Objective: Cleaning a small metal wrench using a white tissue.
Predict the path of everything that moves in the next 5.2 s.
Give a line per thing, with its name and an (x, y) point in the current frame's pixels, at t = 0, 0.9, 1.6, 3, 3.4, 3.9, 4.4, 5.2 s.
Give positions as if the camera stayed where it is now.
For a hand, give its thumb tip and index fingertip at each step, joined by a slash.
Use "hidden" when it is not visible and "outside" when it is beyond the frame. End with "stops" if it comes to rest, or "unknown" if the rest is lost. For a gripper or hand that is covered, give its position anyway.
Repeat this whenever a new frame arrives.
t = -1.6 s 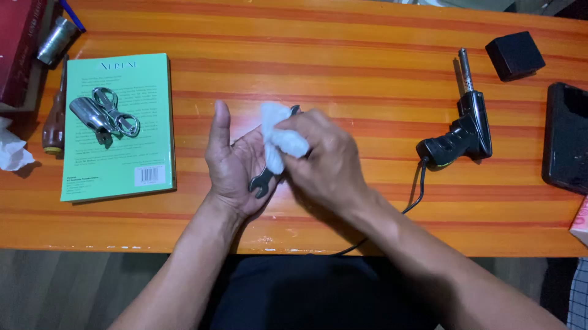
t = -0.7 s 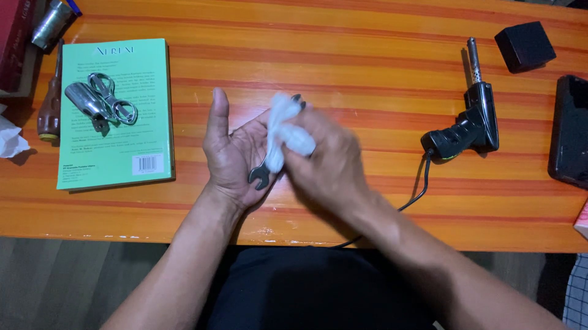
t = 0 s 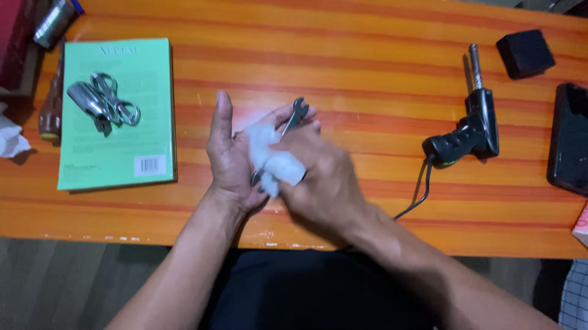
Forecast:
white cleaning tissue: (272, 159) (272, 154) (283, 152) (291, 125) (278, 153) (287, 128) (278, 150) (273, 170)
left hand: (219, 100)/(304, 107) (225, 98)/(306, 107) (226, 98)/(309, 112) (227, 99)/(305, 107) (224, 100)/(303, 110) (235, 97)/(308, 114) (240, 93)/(312, 112) (218, 104)/(297, 105)
right hand: (280, 170)/(270, 151) (279, 170)/(284, 157) (285, 161)/(295, 147) (291, 136)/(297, 127) (282, 165)/(288, 156) (287, 140)/(296, 131) (279, 166)/(283, 152) (275, 187)/(280, 174)

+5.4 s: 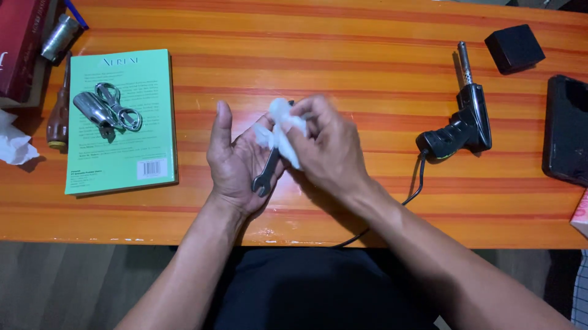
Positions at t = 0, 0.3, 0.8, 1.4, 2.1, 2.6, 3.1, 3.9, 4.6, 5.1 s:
white cleaning tissue: (284, 130) (266, 188) (271, 171) (249, 183) (260, 156) (257, 175) (247, 194) (256, 174) (263, 158) (276, 141)
left hand: (219, 106)/(290, 104) (218, 107)/(294, 107) (217, 108)/(290, 105) (219, 107)/(299, 111) (219, 102)/(288, 113) (220, 102)/(296, 109) (220, 105)/(297, 110) (226, 102)/(304, 115) (217, 98)/(303, 107) (223, 99)/(301, 113)
right hand: (290, 128)/(293, 120) (263, 184)/(275, 179) (270, 193)/(265, 172) (266, 204)/(259, 195) (276, 151)/(263, 146) (267, 174)/(258, 167) (259, 198)/(245, 191) (271, 174)/(253, 164) (278, 158)/(264, 152) (283, 145)/(275, 138)

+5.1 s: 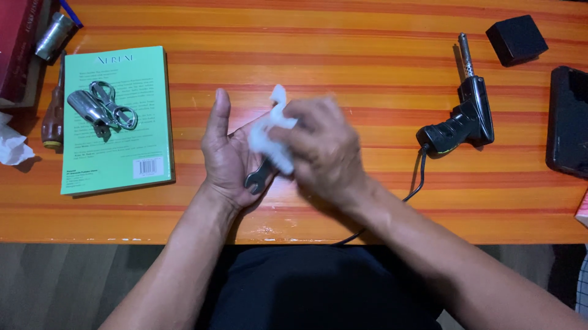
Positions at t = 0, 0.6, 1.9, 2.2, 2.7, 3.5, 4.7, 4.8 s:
white cleaning tissue: (271, 138) (267, 145) (250, 150) (250, 145) (239, 162) (260, 109) (269, 99) (268, 106)
left hand: (217, 95)/(296, 108) (211, 99)/(291, 106) (198, 105)/(279, 106) (204, 103)/(281, 106) (203, 100)/(282, 102) (206, 94)/(278, 98) (206, 97)/(280, 102) (206, 98)/(275, 104)
right hand: (278, 142)/(271, 134) (281, 152)/(263, 140) (270, 156)/(250, 141) (265, 146)/(251, 134) (265, 166)/(243, 150) (276, 127)/(268, 98) (280, 109)/(278, 93) (285, 111)/(280, 95)

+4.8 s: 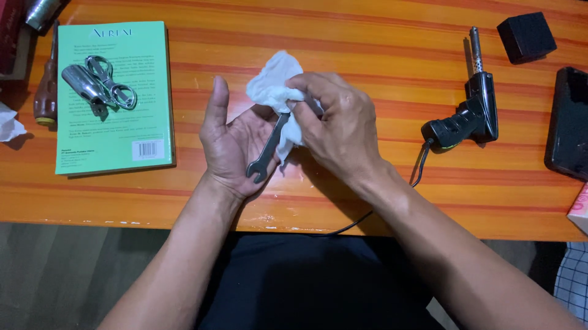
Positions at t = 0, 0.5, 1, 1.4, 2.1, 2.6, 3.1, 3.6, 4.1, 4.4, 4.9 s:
small metal wrench: (276, 134) (275, 130) (276, 134) (278, 125) (282, 122) (282, 125) (281, 131) stops
white cleaning tissue: (279, 94) (278, 99) (263, 94) (260, 130) (269, 140) (260, 164) (291, 113) (305, 101) (303, 102) (308, 103) (311, 104)
left hand: (215, 82)/(287, 92) (216, 78)/(293, 82) (220, 80)/(279, 79) (217, 79)/(301, 87) (225, 76)/(300, 87) (219, 80)/(301, 87) (221, 79)/(307, 89) (225, 79)/(309, 92) (225, 76)/(309, 91) (228, 78)/(311, 93) (230, 77)/(310, 95)
right hand: (296, 100)/(292, 83) (272, 142)/(272, 94) (295, 114)/(285, 90) (277, 169)/(260, 139) (281, 156)/(284, 148) (268, 173)/(275, 166) (298, 120)/(309, 121) (315, 104)/(318, 89) (313, 104)/(313, 92) (314, 104)/(311, 88) (314, 98)/(306, 86)

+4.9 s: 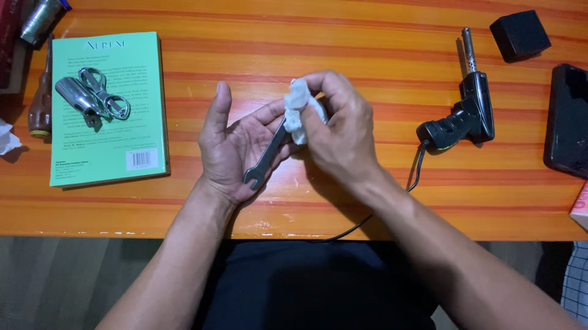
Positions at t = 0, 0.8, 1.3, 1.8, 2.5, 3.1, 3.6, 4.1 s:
white cleaning tissue: (301, 110) (288, 128) (299, 108) (283, 120) (274, 138) (270, 145) (285, 118) (295, 99)
left hand: (218, 86)/(300, 101) (218, 87)/(302, 104) (217, 87)/(302, 98) (216, 88)/(298, 100) (216, 88)/(296, 99) (220, 87)/(303, 101) (221, 87)/(301, 99) (233, 88)/(304, 101)
right hand: (304, 104)/(296, 92) (294, 129)/(286, 111) (313, 108)/(300, 89) (299, 123)/(287, 98) (285, 145)/(284, 130) (280, 148)/(284, 141) (289, 118)/(295, 112) (299, 93)/(303, 101)

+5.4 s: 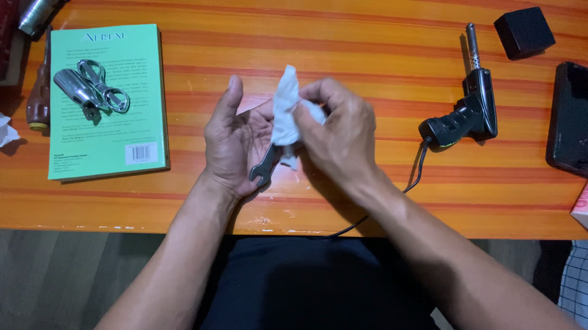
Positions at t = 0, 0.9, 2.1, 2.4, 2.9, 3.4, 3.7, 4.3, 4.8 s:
white cleaning tissue: (289, 113) (256, 174) (272, 121) (255, 150) (243, 166) (264, 119) (247, 159) (241, 170) (254, 146)
left hand: (235, 83)/(304, 101) (219, 82)/(299, 92) (216, 80)/(296, 92) (214, 81)/(298, 91) (209, 82)/(294, 91) (210, 81)/(285, 94) (214, 83)/(295, 90) (214, 83)/(296, 90) (209, 85)/(291, 92)
right hand: (300, 110)/(296, 101) (273, 173)/(250, 161) (288, 121)/(279, 99) (266, 152)/(252, 122) (262, 171)/(247, 145) (280, 117)/(274, 103) (259, 157)/(259, 134) (263, 181)/(251, 159) (282, 148)/(264, 125)

